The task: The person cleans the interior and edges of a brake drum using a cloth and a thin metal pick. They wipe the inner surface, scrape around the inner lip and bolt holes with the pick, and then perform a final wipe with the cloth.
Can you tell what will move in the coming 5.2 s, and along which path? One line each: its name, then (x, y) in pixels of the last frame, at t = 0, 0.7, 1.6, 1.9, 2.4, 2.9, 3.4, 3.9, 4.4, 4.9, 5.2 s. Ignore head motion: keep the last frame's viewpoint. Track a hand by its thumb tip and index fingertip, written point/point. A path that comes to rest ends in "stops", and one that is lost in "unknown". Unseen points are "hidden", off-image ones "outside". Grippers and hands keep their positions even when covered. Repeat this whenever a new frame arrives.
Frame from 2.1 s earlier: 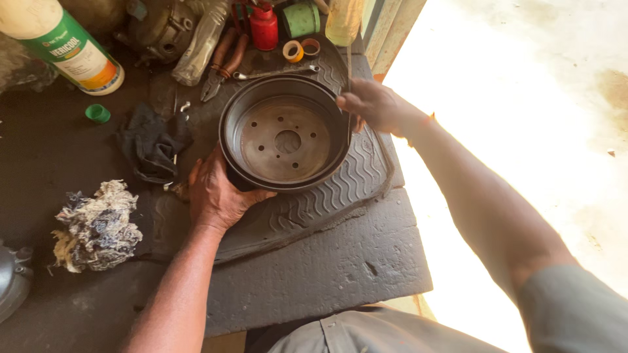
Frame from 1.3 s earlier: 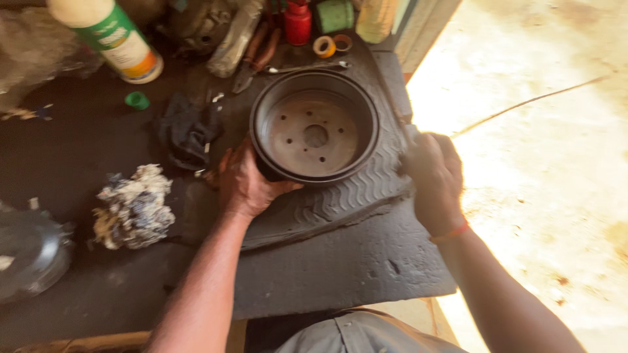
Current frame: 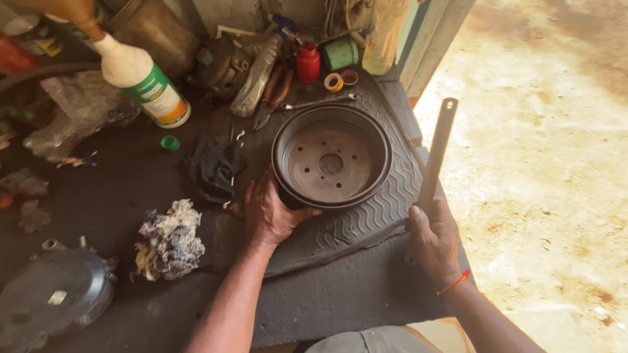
dark cloth: (215, 168) (203, 167) (180, 169) (103, 129) (194, 165) (269, 110) (332, 110) (325, 108) (230, 94) (320, 110) (369, 118)
left hand: (324, 213)/(279, 157) (190, 167)/(182, 168) (147, 151)/(148, 153) (58, 93)/(64, 99) (266, 101)/(263, 101) (374, 104)/(372, 98) (259, 122)/(264, 111) (262, 106)/(259, 108) (227, 11)/(228, 9) (371, 121)/(370, 117) (363, 125)/(378, 107)
right hand: (417, 210)/(415, 210) (415, 206)/(414, 210) (405, 207)/(405, 215) (406, 204)/(405, 210) (408, 208)/(407, 213) (409, 204)/(406, 208) (404, 203)/(403, 207) (408, 206)/(406, 208) (408, 204)/(407, 204) (405, 202)/(404, 202) (406, 197)/(405, 197)

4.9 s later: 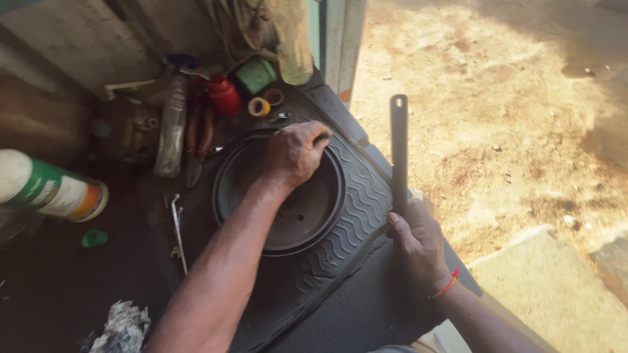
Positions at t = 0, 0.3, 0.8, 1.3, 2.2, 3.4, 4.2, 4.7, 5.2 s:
dark cloth: (276, 148) (329, 139) (331, 132) (331, 132) (303, 136) (307, 143) (293, 135) (328, 156) (329, 159)
long flat metal blade: (399, 159) (401, 154) (488, 99) (419, 103) (341, 71) (310, 27) (320, 43) (362, 37) (338, 60)
left hand: (330, 139)/(328, 134) (324, 144)/(334, 121) (327, 138)/(330, 106) (321, 144)/(323, 99) (242, 166)/(226, 138) (229, 219)/(217, 212) (223, 223)/(220, 222) (217, 217)/(220, 221) (217, 217)/(219, 217)
right hand: (394, 213)/(392, 212) (393, 208)/(391, 208) (376, 118)/(373, 125) (342, 126)/(339, 133) (322, 121)/(322, 112) (299, 57)/(309, 90) (307, 88)/(310, 107) (348, 89)/(339, 119) (316, 100)/(326, 124)

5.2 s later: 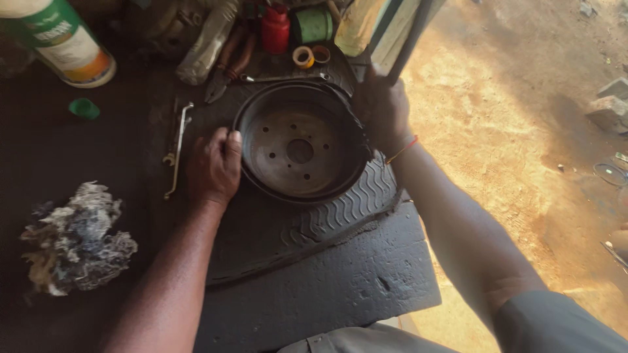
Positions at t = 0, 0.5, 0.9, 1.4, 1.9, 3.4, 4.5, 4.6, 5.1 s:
dark cloth: (358, 126) (357, 148) (344, 177) (352, 184) (352, 184) (352, 184) (352, 184) (352, 184) (375, 173)
long flat metal blade: (410, 41) (449, 77) (477, 112) (361, 147) (380, 133) (389, 120) stops
thin metal pick: (174, 123) (174, 123) (174, 123) (174, 123) (174, 123) (174, 123) (301, 78) (350, 133) (417, 161)
left hand: (237, 134)/(232, 138) (237, 133)/(233, 141) (237, 129)/(233, 135) (235, 131)/(232, 140) (234, 137)/(231, 147) (251, 136)/(246, 141) (246, 137)/(242, 144) (245, 135)/(240, 143) (247, 130)/(240, 144)
right hand: (374, 68)/(372, 93) (396, 99)/(391, 118) (386, 120)/(378, 129) (371, 195)/(380, 179) (389, 138)/(392, 114) (283, 150)/(279, 139) (347, 127)/(332, 103) (380, 149)/(372, 148) (408, 170)/(417, 164)

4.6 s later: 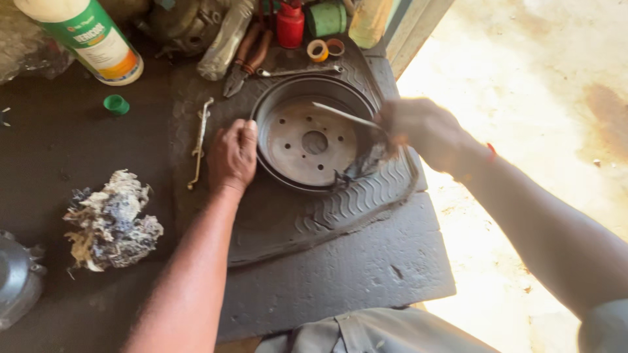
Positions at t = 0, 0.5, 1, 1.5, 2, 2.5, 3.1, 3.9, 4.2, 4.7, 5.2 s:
round metal brake drum: (316, 133) (324, 130) (324, 130) (325, 130) (318, 130) (313, 127) (313, 133) (319, 131) (317, 129) (305, 125) (316, 124)
dark cloth: (363, 164) (377, 156) (378, 159) (378, 159) (362, 163) (274, 168) (284, 182) (306, 180) (291, 172) (280, 174) (316, 173)
thin metal pick: (351, 117) (431, 144) (424, 147) (402, 152) (370, 173) hidden hidden hidden hidden hidden (305, 180)
left hand: (251, 122)/(249, 130) (253, 117)/(248, 132) (255, 119)/(249, 135) (255, 120)/(249, 132) (250, 118)/(247, 125) (247, 120)/(248, 131) (247, 121)/(249, 126) (284, 96)/(285, 75) (278, 95)/(276, 78) (253, 116)/(239, 106) (282, 79)/(282, 64)
right hand: (382, 133)/(374, 132) (410, 153)/(419, 147) (407, 150)/(418, 145) (407, 145)/(415, 142) (396, 159)/(374, 164) (308, 185)/(305, 183) (320, 205)/(313, 204) (328, 207)/(302, 185) (309, 200)/(292, 173) (302, 190)/(291, 183) (351, 190)/(315, 175)

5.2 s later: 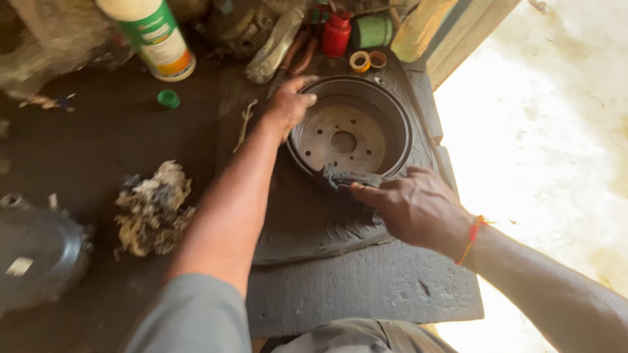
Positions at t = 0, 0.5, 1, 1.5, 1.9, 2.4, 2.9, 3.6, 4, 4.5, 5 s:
dark cloth: (351, 180) (318, 167) (296, 156) (369, 181) (350, 176) (313, 158) (355, 190) (363, 181) (375, 199) (358, 224) (358, 225)
thin metal pick: (345, 186) hidden hidden hidden hidden hidden (395, 158) (390, 181) (420, 226) (406, 253) (414, 212)
left hand: (320, 87)/(321, 73) (308, 94)/(308, 79) (306, 95)/(304, 80) (295, 105)/(293, 110) (296, 91)/(299, 81) (295, 93)/(298, 85) (301, 93)/(302, 85) (335, 140)/(322, 140) (309, 133)/(312, 134) (297, 244)/(286, 244) (321, 209)/(308, 205)
right hand: (386, 200)/(351, 183) (346, 192)/(322, 171) (316, 189)/(312, 178) (397, 185)/(395, 190) (384, 180)/(391, 186) (340, 180)/(346, 181) (433, 193)/(429, 193) (393, 201)/(401, 204) (425, 240)/(440, 243) (418, 267)/(419, 253) (412, 233)/(424, 217)

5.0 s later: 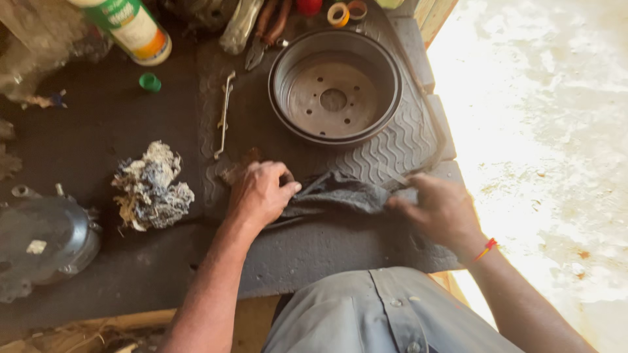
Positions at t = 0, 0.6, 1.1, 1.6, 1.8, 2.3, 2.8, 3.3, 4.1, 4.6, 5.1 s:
round metal brake drum: (335, 87) (335, 87) (335, 87) (335, 87) (335, 87) (331, 104) (339, 102) (338, 99) (331, 95) stops
dark cloth: (339, 196) (438, 176) (374, 168) (341, 169) (309, 162) (284, 151) (320, 173) (298, 151) (257, 98) (260, 94) (267, 105)
thin metal pick: (397, 179) (543, 136) hidden hidden hidden hidden hidden hidden hidden hidden hidden
left hand: (299, 182)/(287, 180) (385, 139)/(371, 141) (337, 134)/(327, 135) (269, 119)/(261, 117) (263, 74)/(251, 65) (288, 68)/(289, 53) (286, 93)/(279, 84) (263, 102)/(270, 92) (275, 106)/(274, 96) (268, 105)/(269, 96) (278, 105)/(278, 95)
right hand: (395, 201)/(409, 184) (543, 162)/(557, 138) (404, 151)/(400, 146) (367, 147)/(351, 139) (336, 151)/(328, 144) (324, 168)/(305, 142) (353, 155)/(338, 154) (327, 163)/(326, 160) (271, 130)/(276, 127) (265, 134)/(255, 110) (274, 162)/(280, 159)

